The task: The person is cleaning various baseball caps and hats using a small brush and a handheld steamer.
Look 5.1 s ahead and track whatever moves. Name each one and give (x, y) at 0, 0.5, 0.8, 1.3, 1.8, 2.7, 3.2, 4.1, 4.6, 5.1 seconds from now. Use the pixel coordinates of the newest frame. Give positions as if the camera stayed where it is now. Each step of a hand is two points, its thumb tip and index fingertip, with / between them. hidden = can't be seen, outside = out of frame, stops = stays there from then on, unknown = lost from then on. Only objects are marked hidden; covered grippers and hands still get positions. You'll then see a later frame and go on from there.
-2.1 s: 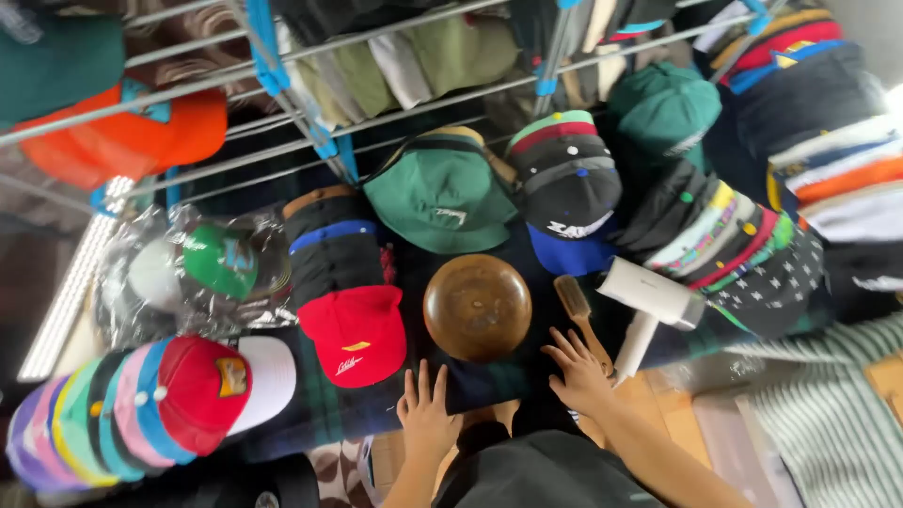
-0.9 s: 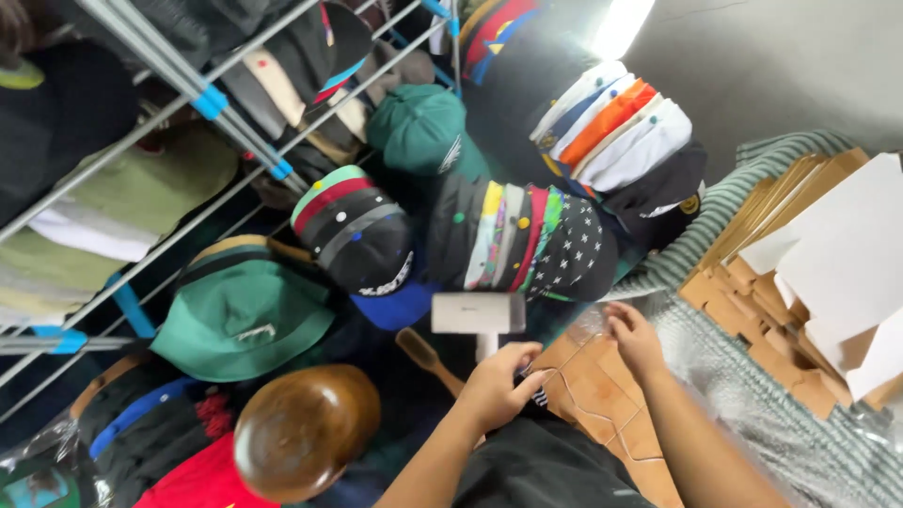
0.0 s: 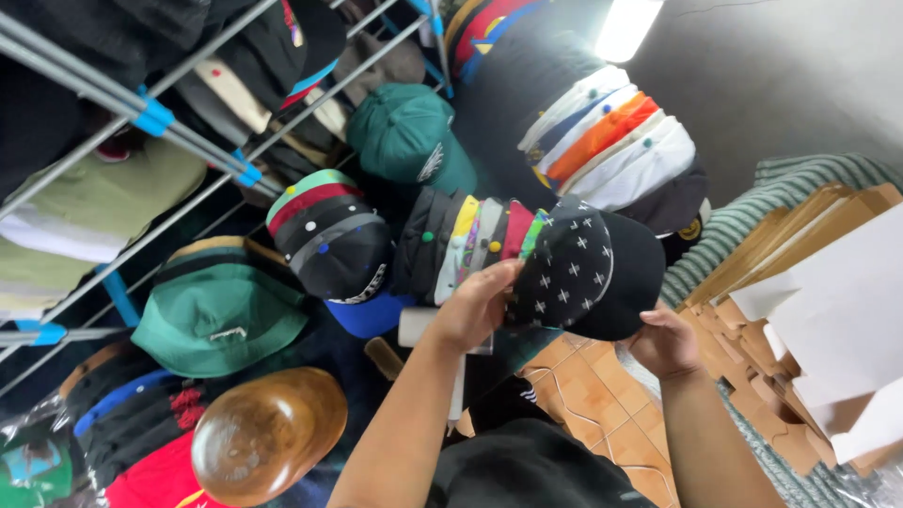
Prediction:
black cap with white crosses: (586, 268) (396, 397) (291, 418) (296, 389) (338, 400) (287, 438) (320, 419) (318, 416) (322, 418) (334, 409)
wooden hand brush: (385, 360) (385, 360) (385, 360) (385, 360) (385, 360) (385, 360) (385, 360) (403, 463) outside (252, 442)
left hand: (514, 267)/(538, 259) (325, 351)/(347, 345) (192, 431)/(212, 412) (184, 404)/(180, 390) (140, 458)/(148, 441) (170, 489)/(170, 448) (214, 505)/(215, 474) outside/(292, 498) (288, 504)/(298, 499) (296, 505)/(306, 493)
right hand: (642, 316)/(631, 286) (398, 377)/(401, 391) (271, 418)/(273, 428) (309, 423)/(315, 417) (357, 424)/(368, 374) (251, 440)/(252, 397) (337, 411)/(333, 392) (420, 471)/(419, 452) outside (263, 434)/(277, 426)

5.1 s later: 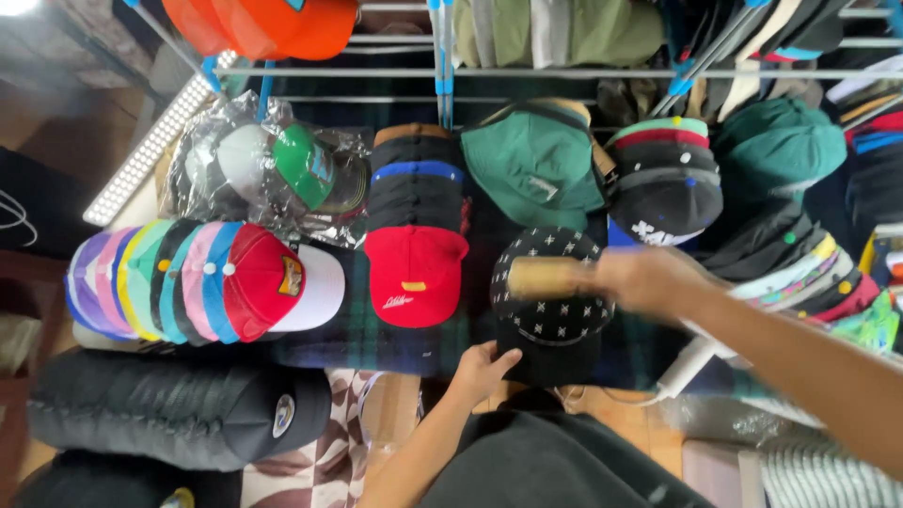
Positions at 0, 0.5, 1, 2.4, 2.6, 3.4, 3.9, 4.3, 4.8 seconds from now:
black cap with white crosses: (550, 305) (551, 310) (556, 294) (558, 295) (558, 297) (555, 292) (554, 280) (556, 295) (551, 295)
wooden hand brush: (571, 277) (476, 280) (627, 255) (629, 362) (753, 372) (584, 347) (502, 325) (590, 214) (609, 366)
left hand: (523, 353)/(514, 350) (525, 349)/(516, 349) (521, 346)/(518, 353) (471, 313)/(516, 336) (477, 316)/(516, 340) (494, 318)/(523, 328) (491, 340)/(510, 328) (492, 359)/(501, 334) (502, 330)/(515, 330)
right hand: (602, 277)/(608, 280) (485, 269)/(499, 270) (648, 265)/(633, 267) (648, 377)/(628, 375) (751, 401)/(757, 379) (594, 382)/(587, 357) (526, 333)/(522, 328) (608, 210)/(597, 211) (622, 406)/(616, 384)

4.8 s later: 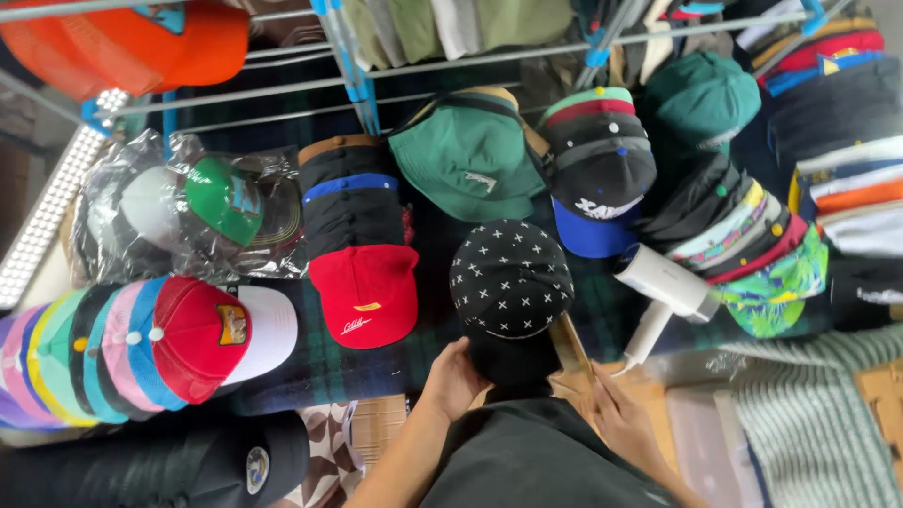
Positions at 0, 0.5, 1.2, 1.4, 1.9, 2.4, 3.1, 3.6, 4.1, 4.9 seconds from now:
wooden hand brush: (578, 356) (553, 369) (565, 323) (514, 385) (454, 329) (587, 370) (523, 444) (520, 363) (550, 330) (600, 317)
left hand: (469, 340)/(482, 336) (493, 339)/(496, 348) (494, 353)/(487, 356) (484, 351)/(476, 350) (472, 384)/(493, 380) (474, 373)/(478, 363) (469, 342)/(480, 347) (430, 317)/(474, 338) (445, 319)/(476, 340) (426, 302)/(432, 295)
right hand: (600, 390)/(591, 368) (551, 399)/(562, 374) (549, 337)/(580, 328) (503, 421)/(523, 387) (478, 366)/(458, 339) (589, 403)/(591, 373) (528, 478)/(523, 444) (543, 390)/(518, 376) (548, 363)/(554, 334) (599, 333)/(598, 335)

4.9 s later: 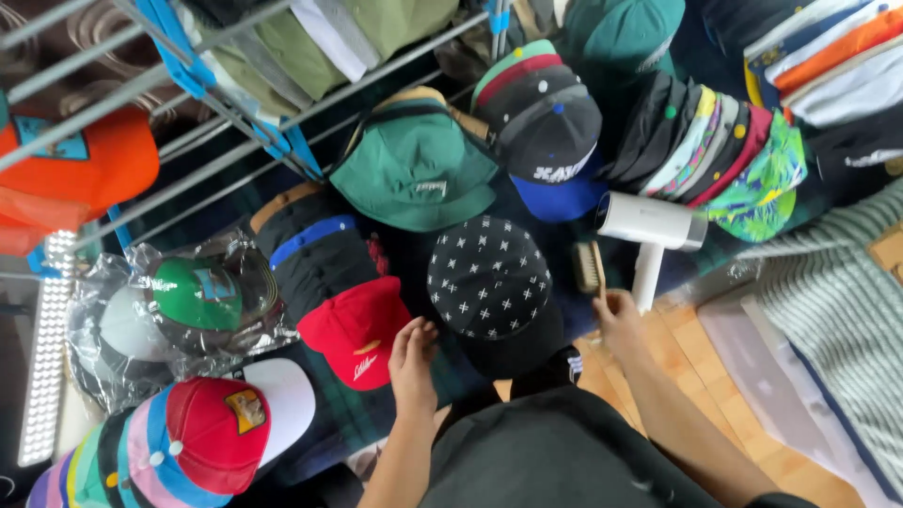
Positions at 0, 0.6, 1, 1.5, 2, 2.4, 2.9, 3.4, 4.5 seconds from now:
wooden hand brush: (595, 279) (586, 305) stops
white handheld steamer (dryer-shaped): (650, 229) (662, 223) (668, 218) (586, 196) (547, 166) (525, 160) (506, 203) (364, 287) (593, 211)
left hand: (417, 330)/(421, 320) (525, 247)/(508, 221) (520, 245)/(504, 222) (521, 245)/(503, 221) (516, 248)/(494, 225) (515, 250)/(480, 224) (430, 298)/(404, 284) (486, 364)/(466, 348) (469, 348)/(470, 340)
right hand: (597, 298)/(598, 298) (638, 256)/(658, 272) (643, 269)/(646, 274) (611, 249)/(601, 228) (596, 202)/(579, 184) (580, 183)/(575, 183) (576, 224)/(546, 181) (432, 256)/(401, 244) (625, 265)/(624, 251)

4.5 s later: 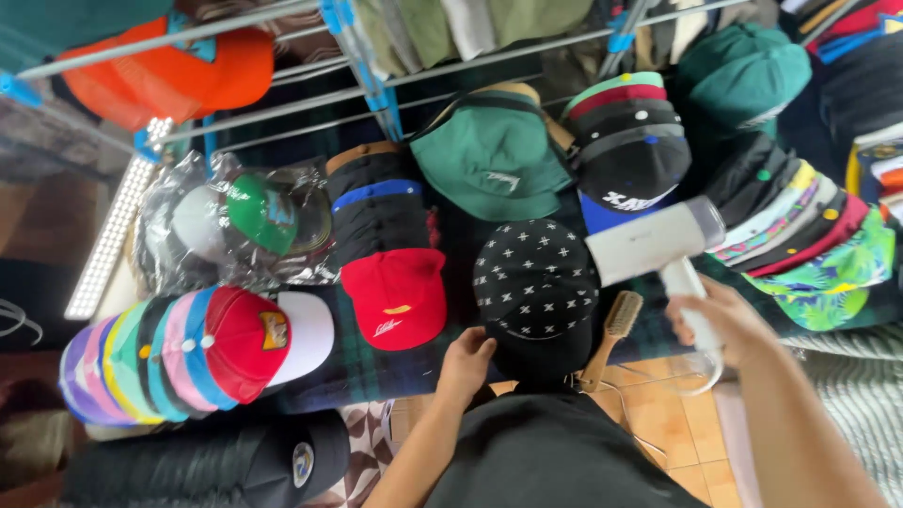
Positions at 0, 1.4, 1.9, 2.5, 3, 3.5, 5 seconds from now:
black cap with white crosses: (536, 294) (545, 276) (545, 279) (544, 276) (541, 279) (537, 281) (534, 299)
wooden hand brush: (610, 339) (610, 339) (610, 339) (610, 339) (610, 339) (610, 339) (637, 334)
white handheld steamer (dryer-shaped): (657, 246) (672, 306) (648, 367) (683, 272) (663, 214) (705, 320) (676, 346)
left hand: (491, 339)/(493, 333) (601, 325)/(608, 341) (572, 357)/(582, 351) (583, 327)/(586, 339) (582, 325)/(577, 331) (580, 320)/(577, 325) (494, 336)/(498, 346)
right hand: (670, 309)/(672, 295) (644, 366)/(644, 353) (595, 414)/(599, 397) (650, 324)/(651, 316) (656, 283)/(664, 241) (686, 382)/(686, 368) (648, 342)/(629, 353)

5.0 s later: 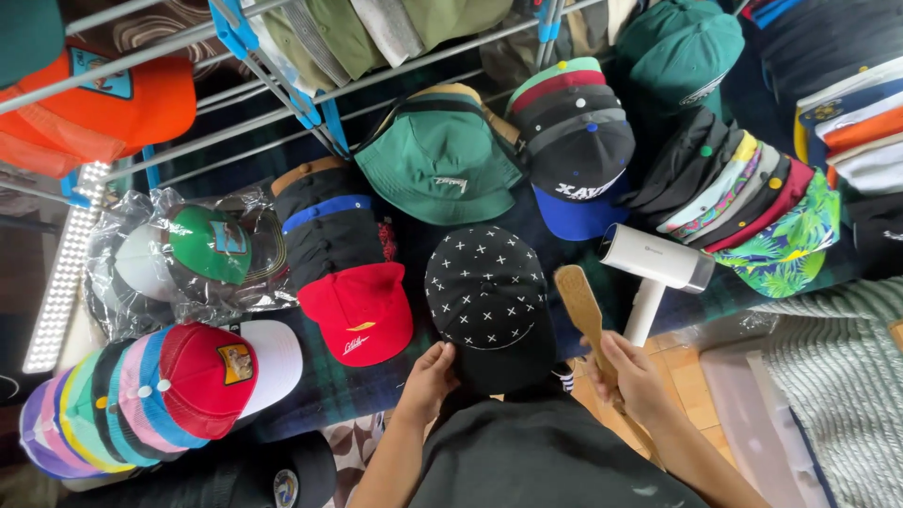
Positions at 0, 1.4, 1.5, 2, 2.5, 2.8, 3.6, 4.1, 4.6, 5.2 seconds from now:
wooden hand brush: (591, 327) (444, 297) (416, 296) (350, 345) (424, 241) (562, 301) (609, 375) (613, 308) (515, 382) (450, 391)
left hand: (452, 344)/(458, 354) (469, 331)/(430, 304) (474, 346)/(436, 317) (470, 383)/(465, 352) (451, 369)/(443, 347) (440, 345)/(429, 321) (487, 260)/(474, 232) (495, 252)/(485, 225) (506, 279)/(502, 243) (506, 285)/(503, 247)
right hand: (602, 335)/(585, 348) (509, 276)/(490, 258) (484, 265)/(485, 265) (425, 260)/(426, 270) (467, 220)/(460, 212) (572, 300)/(564, 259) (609, 397)/(601, 372) (599, 335)/(597, 305) (520, 403)/(526, 376) (460, 384)/(460, 372)

